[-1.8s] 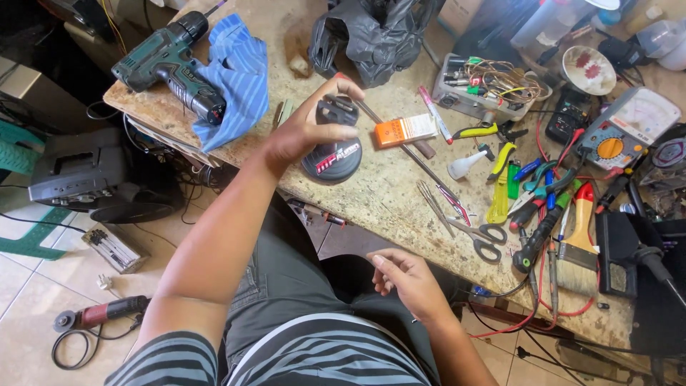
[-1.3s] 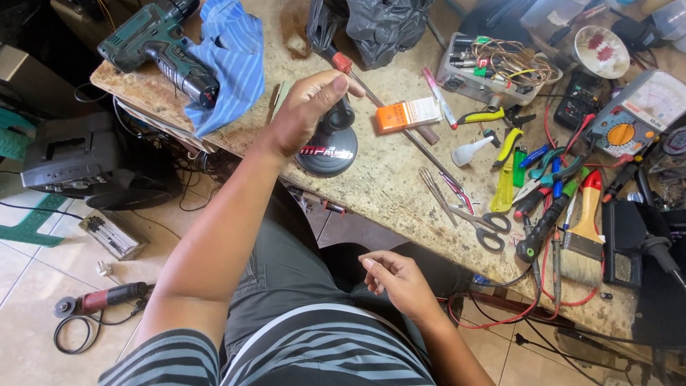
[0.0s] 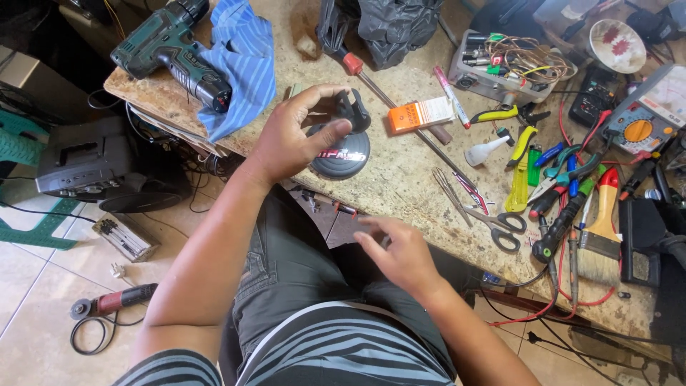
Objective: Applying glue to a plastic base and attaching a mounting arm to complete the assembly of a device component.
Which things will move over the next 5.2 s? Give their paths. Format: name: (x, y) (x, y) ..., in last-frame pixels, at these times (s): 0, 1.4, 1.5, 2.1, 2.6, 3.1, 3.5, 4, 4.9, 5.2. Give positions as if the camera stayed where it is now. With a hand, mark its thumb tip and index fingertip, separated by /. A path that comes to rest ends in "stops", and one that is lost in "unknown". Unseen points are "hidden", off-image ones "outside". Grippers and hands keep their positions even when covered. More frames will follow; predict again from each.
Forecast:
left hand: (355, 125)/(350, 92) (318, 138)/(325, 133) (321, 138)/(325, 135) (318, 138)/(317, 134) (318, 142)/(317, 142) (314, 147)/(332, 148) (332, 137)/(331, 162) (332, 145)/(334, 141) (324, 141)/(330, 134) (328, 138)/(333, 136)
right hand: (358, 237)/(359, 222) (336, 127)/(337, 118) (336, 126)/(337, 118) (336, 129)/(337, 119) (350, 135)/(344, 127) (348, 135)/(346, 126) (345, 135)/(350, 120) (348, 134)/(351, 122) stops

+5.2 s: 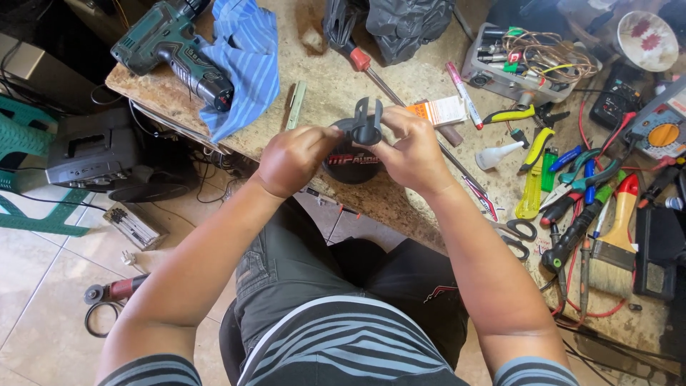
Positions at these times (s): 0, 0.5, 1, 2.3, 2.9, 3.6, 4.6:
black microphone stand with round base: (353, 149) (353, 150) (352, 150) (353, 145) (353, 124) (354, 147) (354, 147)
left hand: (331, 140)/(337, 138) (341, 134)/(337, 130) (334, 139)/(333, 142) (361, 187)/(336, 113) (362, 168)/(327, 91) (364, 191)/(323, 137) (284, 187)/(278, 176)
right hand: (354, 137)/(357, 122) (353, 138)/(360, 130) (353, 139)/(361, 128) (375, 154)/(385, 131) (386, 210)/(392, 199) (391, 221)/(392, 214) (381, 225)/(381, 219)

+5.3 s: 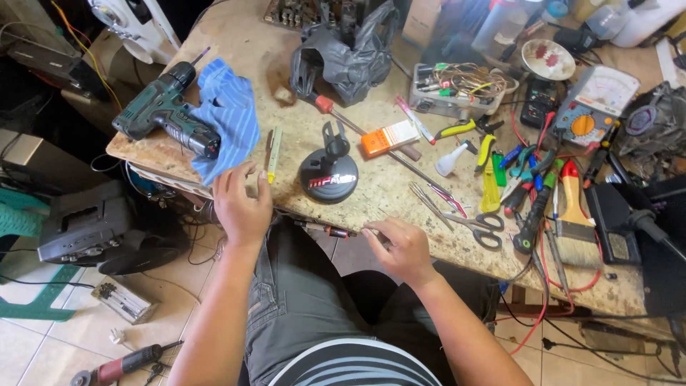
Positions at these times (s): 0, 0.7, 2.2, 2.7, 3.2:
left hand: (260, 173)/(255, 165) (275, 152)/(258, 141) (287, 157)/(281, 149) (280, 154)/(274, 151) (279, 155)/(274, 151)
right hand: (364, 232)/(364, 228) (364, 227)/(363, 224) (454, 188)/(454, 182) (477, 226)/(482, 217) (477, 228)/(485, 221)

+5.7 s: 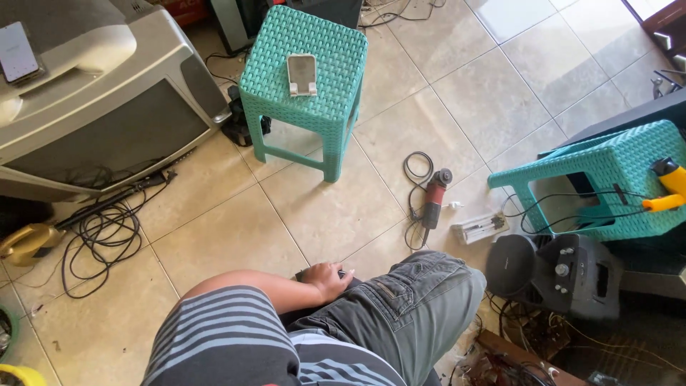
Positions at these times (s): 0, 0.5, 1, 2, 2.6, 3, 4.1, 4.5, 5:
left hand: (354, 272)/(340, 276) (350, 271)/(340, 275) (372, 282)/(372, 280) outside outside outside (512, 313)/(506, 308) (449, 311)/(448, 306) (455, 316)/(452, 310)

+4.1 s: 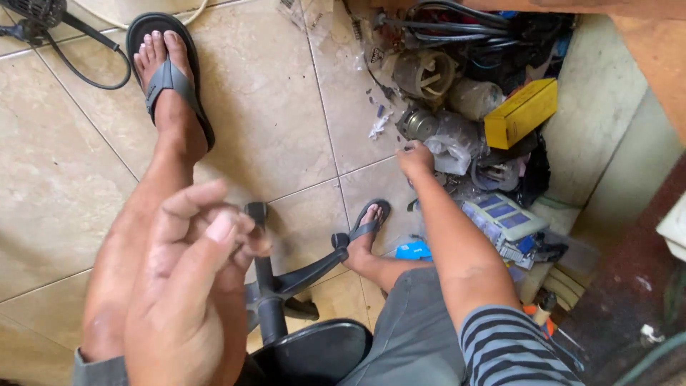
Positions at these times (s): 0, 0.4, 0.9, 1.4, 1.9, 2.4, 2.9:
round gray metal disc: hidden hidden (483, 99) (421, 148) (374, 147) (383, 236) outside
left hand: (223, 222)/(221, 191) (203, 280)/(204, 248) (214, 279)/(216, 242) (253, 263)/(259, 241) (266, 259)/(272, 242) (375, 236)/(332, 197) outside
right hand: (403, 151)/(405, 146) (462, 116)/(478, 103) (495, 114)/(493, 106) (432, 176)/(421, 173) (377, 157)/(375, 160) (372, 253)/(380, 253) outside

